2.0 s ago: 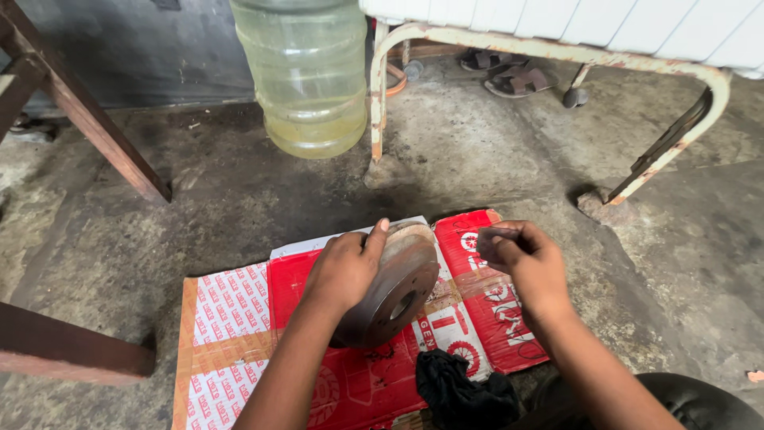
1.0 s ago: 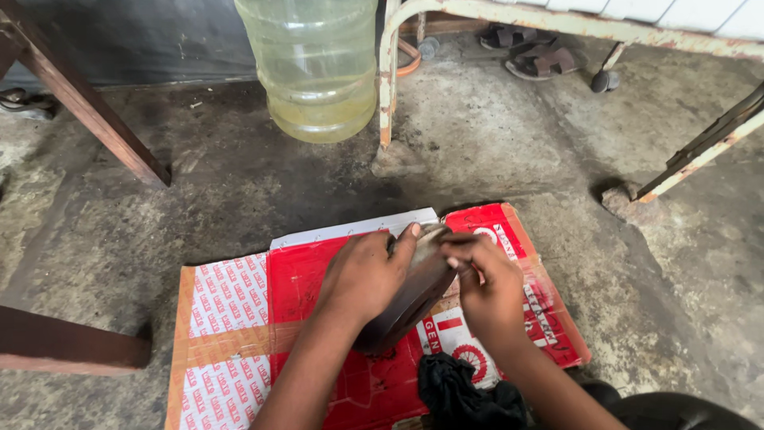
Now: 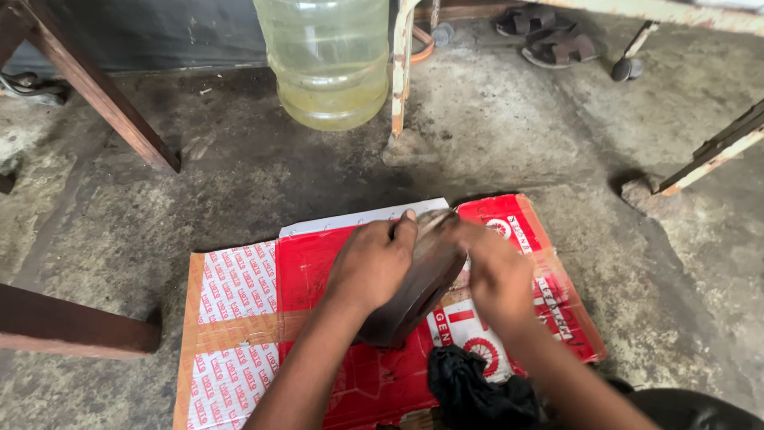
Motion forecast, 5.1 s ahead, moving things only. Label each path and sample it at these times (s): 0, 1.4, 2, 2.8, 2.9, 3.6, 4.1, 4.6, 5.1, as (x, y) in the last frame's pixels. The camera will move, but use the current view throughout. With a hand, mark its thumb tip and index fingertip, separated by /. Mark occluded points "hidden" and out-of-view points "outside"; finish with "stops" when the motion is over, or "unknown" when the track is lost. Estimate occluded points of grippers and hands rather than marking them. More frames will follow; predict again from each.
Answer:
rusty metal brake drum: (412, 281) (425, 284) (426, 275) (423, 282) (425, 279) (435, 278) (422, 285) stops
folded piece of sandpaper: (454, 229) (458, 239) (463, 233) (468, 227) (468, 228) (467, 237) (462, 243) (470, 233) (463, 240)
left hand: (409, 212)/(403, 242) (429, 219)/(412, 246) (423, 202)/(407, 235) (426, 218)/(409, 252) (430, 219)/(410, 249) (437, 222)/(418, 248) (429, 221)/(411, 252) (431, 222)/(410, 253) (422, 217)/(402, 247)
right hand: (473, 247)/(451, 228) (479, 272)/(459, 251) (484, 243)/(470, 227) (491, 247)/(471, 222) (485, 258)/(462, 238) (489, 263)/(471, 245) (489, 264)/(469, 251) (480, 243)/(473, 230) (487, 256)/(470, 246)

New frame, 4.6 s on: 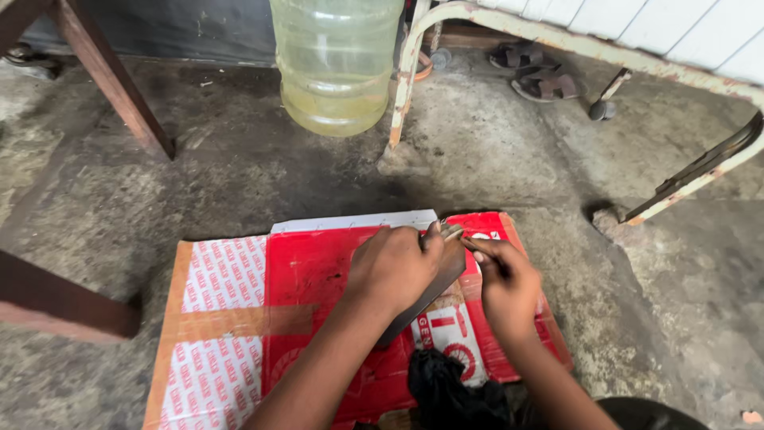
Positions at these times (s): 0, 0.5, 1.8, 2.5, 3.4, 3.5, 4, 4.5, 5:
rusty metal brake drum: (424, 284) (419, 286) (384, 282) (411, 285) (403, 277) (402, 278) (408, 285) (424, 281) (417, 276)
folded piece of sandpaper: (469, 244) (464, 249) (420, 245) (429, 240) (438, 244) (452, 241) (454, 234) (459, 226) hidden
left hand: (437, 228)/(414, 257) (429, 223)/(406, 251) (363, 155)/(340, 171) (412, 244)/(377, 196) (401, 217)/(390, 234) (400, 218)/(390, 236) (419, 238)/(412, 256) (439, 225)/(417, 253) (430, 237)/(414, 266)
right hand: (477, 254)/(472, 241) (485, 266)/(470, 254) (453, 282)/(431, 249) (460, 268)/(434, 245) (469, 275)/(444, 250) (478, 264)/(453, 237) (476, 261)/(457, 238) (483, 251)/(462, 226) (477, 262)/(453, 244)

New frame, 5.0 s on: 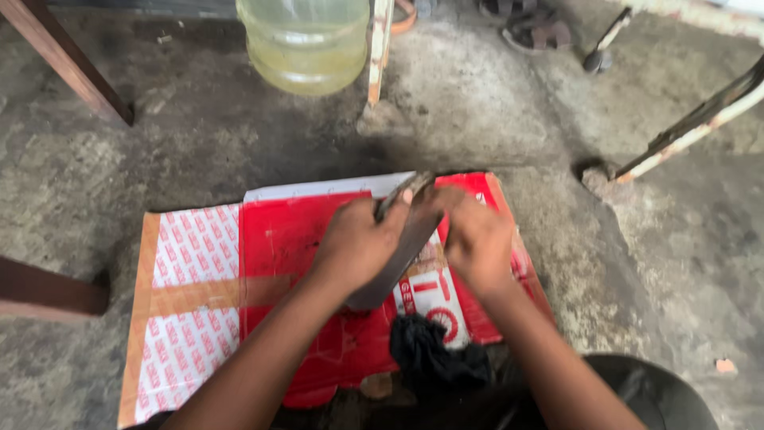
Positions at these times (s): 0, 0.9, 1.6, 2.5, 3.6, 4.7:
rusty metal brake drum: (394, 245) (392, 257) (394, 248) (392, 261) (389, 249) (379, 247)
folded piece of sandpaper: hidden hidden hidden hidden (450, 204) (421, 203)
left hand: (407, 203)/(392, 234) (411, 205)/(394, 233) (402, 210)/(387, 240) (403, 217)/(384, 248) (396, 207)/(381, 227) (392, 203)/(378, 225)
right hand: (457, 229)/(431, 210) (469, 212)/(449, 196) (465, 227)/(449, 209) (459, 234)/(440, 209) (457, 224)/(454, 217) (452, 228)/(433, 212)

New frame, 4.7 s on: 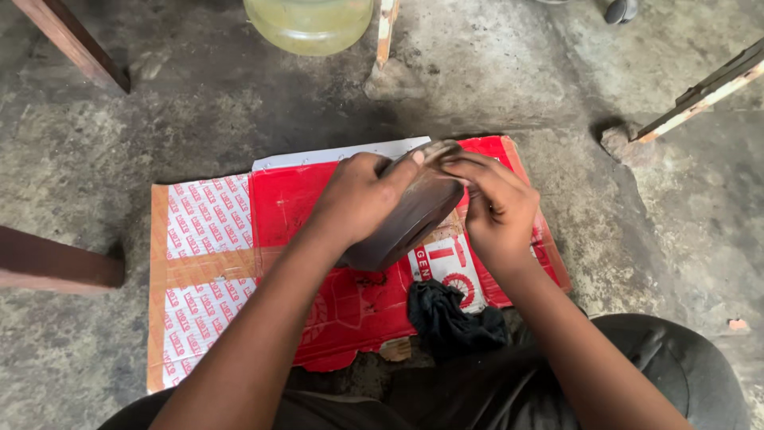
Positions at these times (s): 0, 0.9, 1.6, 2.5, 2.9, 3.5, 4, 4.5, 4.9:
rusty metal brake drum: (403, 211) (407, 209) (407, 214) (410, 216) (405, 205) (412, 210) (412, 212) (418, 205) (401, 232)
folded piece of sandpaper: (446, 165) (465, 161) hidden (456, 161) (474, 157) (498, 151) (502, 158) stops
left hand: (419, 164)/(401, 189) (423, 162)/(404, 185) (423, 160)/(401, 180) (419, 155)/(403, 190) (421, 149)/(402, 175) (421, 158)/(403, 187) (424, 159)/(402, 186) (409, 178)/(373, 192) (468, 216)/(428, 190)
right hand: (479, 191)/(460, 175) (484, 186)/(462, 158) (487, 192)/(464, 166) (478, 194)/(455, 162) (471, 187)/(454, 158) (503, 160)/(501, 139) (515, 158)/(513, 146) (509, 158)/(511, 149) (505, 165)/(508, 154)

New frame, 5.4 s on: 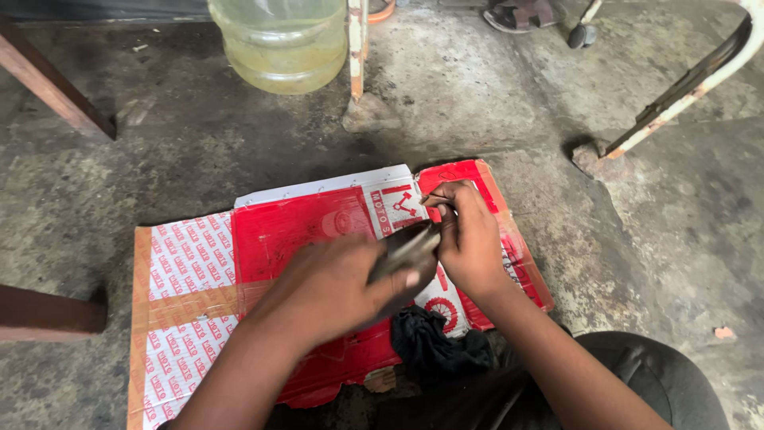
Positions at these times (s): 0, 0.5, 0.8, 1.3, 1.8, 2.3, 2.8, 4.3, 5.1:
rusty metal brake drum: (380, 275) (396, 272) (389, 266) (375, 270) (368, 236) (340, 228) (344, 229) (368, 230) (373, 252)
folded piece of sandpaper: (434, 201) (447, 191) (448, 184) (448, 184) (470, 186) (411, 200) (408, 201) (422, 201) hidden
left hand: (410, 279)/(384, 257) (436, 376)/(404, 320) (414, 344)/(408, 297) (424, 298)/(404, 281) (397, 223)/(349, 230) (322, 184)/(299, 209) (329, 191)/(316, 208) (384, 210)/(343, 222) (430, 243)/(377, 246)
right hand: (444, 210)/(439, 193) (453, 195)/(448, 188) (455, 190)/(451, 184) (457, 191)/(450, 182) (472, 191)/(469, 183) (427, 219)/(415, 199) (415, 226)/(403, 204) (410, 246)/(422, 193) (437, 242)/(428, 225)

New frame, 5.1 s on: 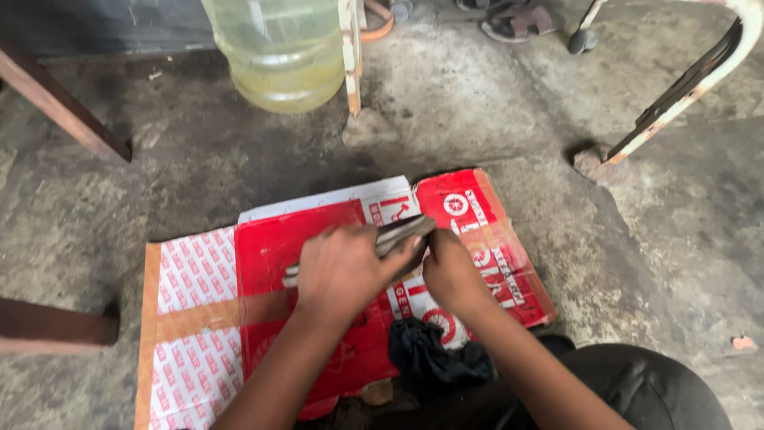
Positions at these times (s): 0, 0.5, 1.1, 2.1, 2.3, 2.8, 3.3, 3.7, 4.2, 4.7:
rusty metal brake drum: (364, 253) (373, 244) (372, 238) (365, 237) (369, 233) (327, 228) (321, 226) (351, 229) (342, 243) (345, 243)
folded piece of sandpaper: hidden hidden hidden hidden hidden (418, 201) (400, 218) (429, 207) (411, 214) (435, 195)
left hand: (419, 244)/(370, 248) (406, 240)/(362, 245) (399, 219)/(355, 237) (415, 224)/(370, 239) (407, 216)/(363, 236) (297, 188)/(279, 198) (269, 172)/(263, 187) (341, 188)/(294, 215) (326, 178)/(300, 207) (335, 178)/(314, 209)
right hand: (433, 244)/(425, 228) (427, 270)/(418, 221) (425, 244)/(417, 200) (425, 241)/(416, 198) (427, 239)/(420, 193) (429, 209)/(415, 204) (403, 217)/(390, 206) (429, 200)/(417, 184) (419, 214)/(403, 203) (442, 196)/(429, 180)

